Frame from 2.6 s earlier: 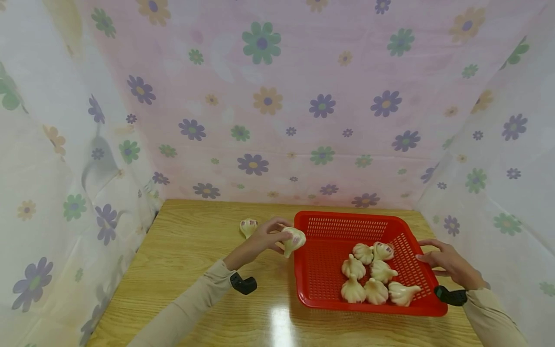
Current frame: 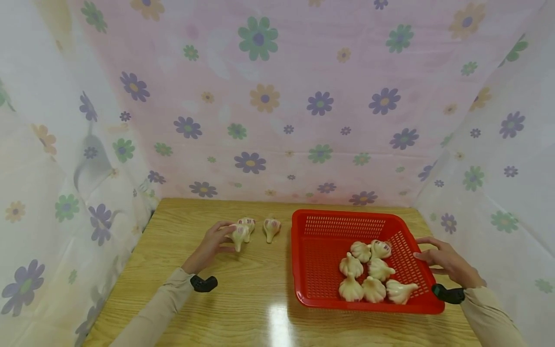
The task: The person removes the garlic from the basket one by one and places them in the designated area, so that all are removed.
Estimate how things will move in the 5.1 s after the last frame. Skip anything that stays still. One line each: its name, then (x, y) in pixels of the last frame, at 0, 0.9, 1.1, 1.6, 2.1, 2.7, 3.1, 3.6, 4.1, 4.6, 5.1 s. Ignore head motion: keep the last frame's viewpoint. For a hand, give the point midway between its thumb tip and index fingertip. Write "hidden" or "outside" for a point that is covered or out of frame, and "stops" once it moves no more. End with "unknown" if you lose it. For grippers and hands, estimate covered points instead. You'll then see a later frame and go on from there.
white garlic bulb: (240, 234) (226, 229) stops
left hand: (240, 226) (229, 221) (229, 221) (230, 221) (230, 219) (227, 219) (227, 215) (253, 209) (280, 212) (306, 212) (332, 222)

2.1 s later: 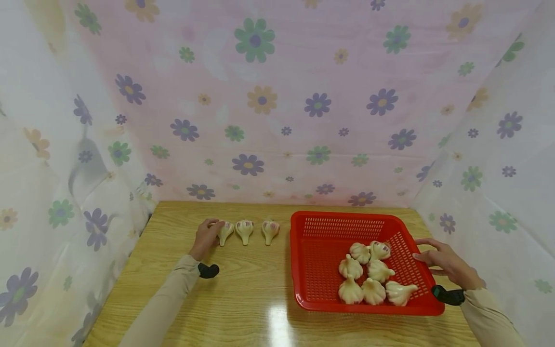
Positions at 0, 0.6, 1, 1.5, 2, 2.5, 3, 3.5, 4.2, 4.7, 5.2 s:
left hand: (228, 221) (225, 221) (225, 217) (251, 212) (279, 214) (304, 214) (331, 224) (351, 240) (371, 257) (373, 263) (364, 264)

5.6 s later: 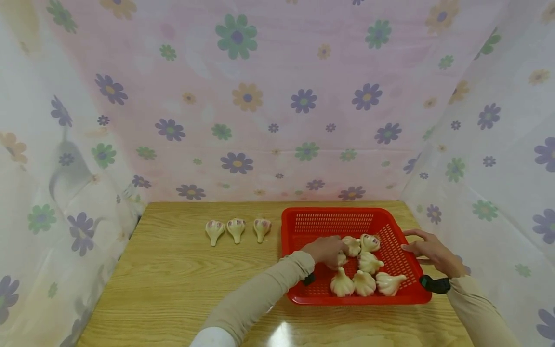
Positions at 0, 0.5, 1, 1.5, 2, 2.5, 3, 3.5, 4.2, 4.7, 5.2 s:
white garlic bulb: (338, 258) (335, 261) (333, 259) (331, 250) (325, 244) (320, 242) (316, 238) (311, 234) (294, 231) (276, 228) (257, 224)
left hand: (353, 262) (348, 263) (344, 264) (344, 256) (340, 247) (335, 242) (331, 237) (325, 232) (306, 227) (287, 224) (266, 221)

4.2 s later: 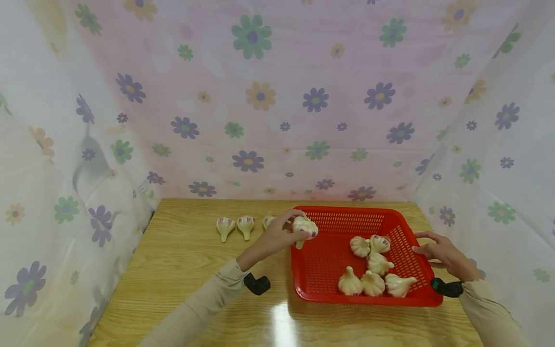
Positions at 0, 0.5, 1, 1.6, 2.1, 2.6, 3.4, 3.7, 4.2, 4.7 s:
white garlic bulb: (304, 228) (287, 225) (267, 221) (247, 217) (226, 212) (210, 211) (198, 213) (198, 215) (200, 219) (202, 223)
left hand: (316, 225) (297, 222) (277, 218) (255, 213) (234, 209) (218, 206) (205, 206) (205, 207) (207, 212) (209, 215)

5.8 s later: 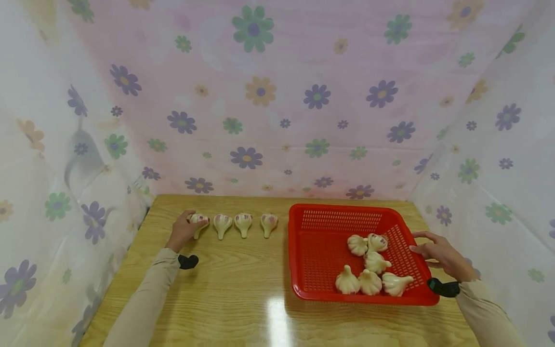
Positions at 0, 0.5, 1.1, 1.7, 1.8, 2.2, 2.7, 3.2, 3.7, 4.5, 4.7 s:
left hand: (207, 217) (208, 215) (204, 213) (212, 201) (216, 200) (233, 198) (258, 202) (281, 210) (301, 220) (331, 237) (334, 241)

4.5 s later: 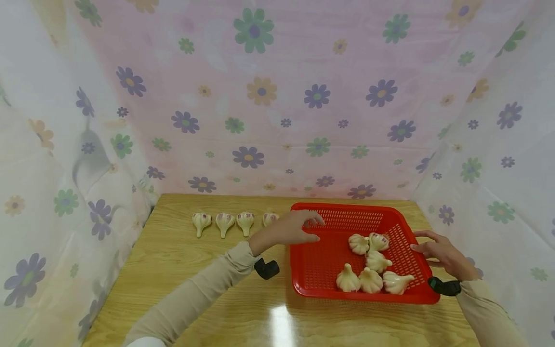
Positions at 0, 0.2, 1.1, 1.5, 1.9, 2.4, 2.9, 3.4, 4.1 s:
white garlic bulb: (348, 280) (348, 280) (348, 280) (348, 280) (348, 281) (343, 279) (336, 278) (336, 280) (337, 266)
left hand: (330, 235) (334, 239) (353, 252) (362, 265) (369, 279) (356, 274) (349, 277) (349, 283) (348, 272)

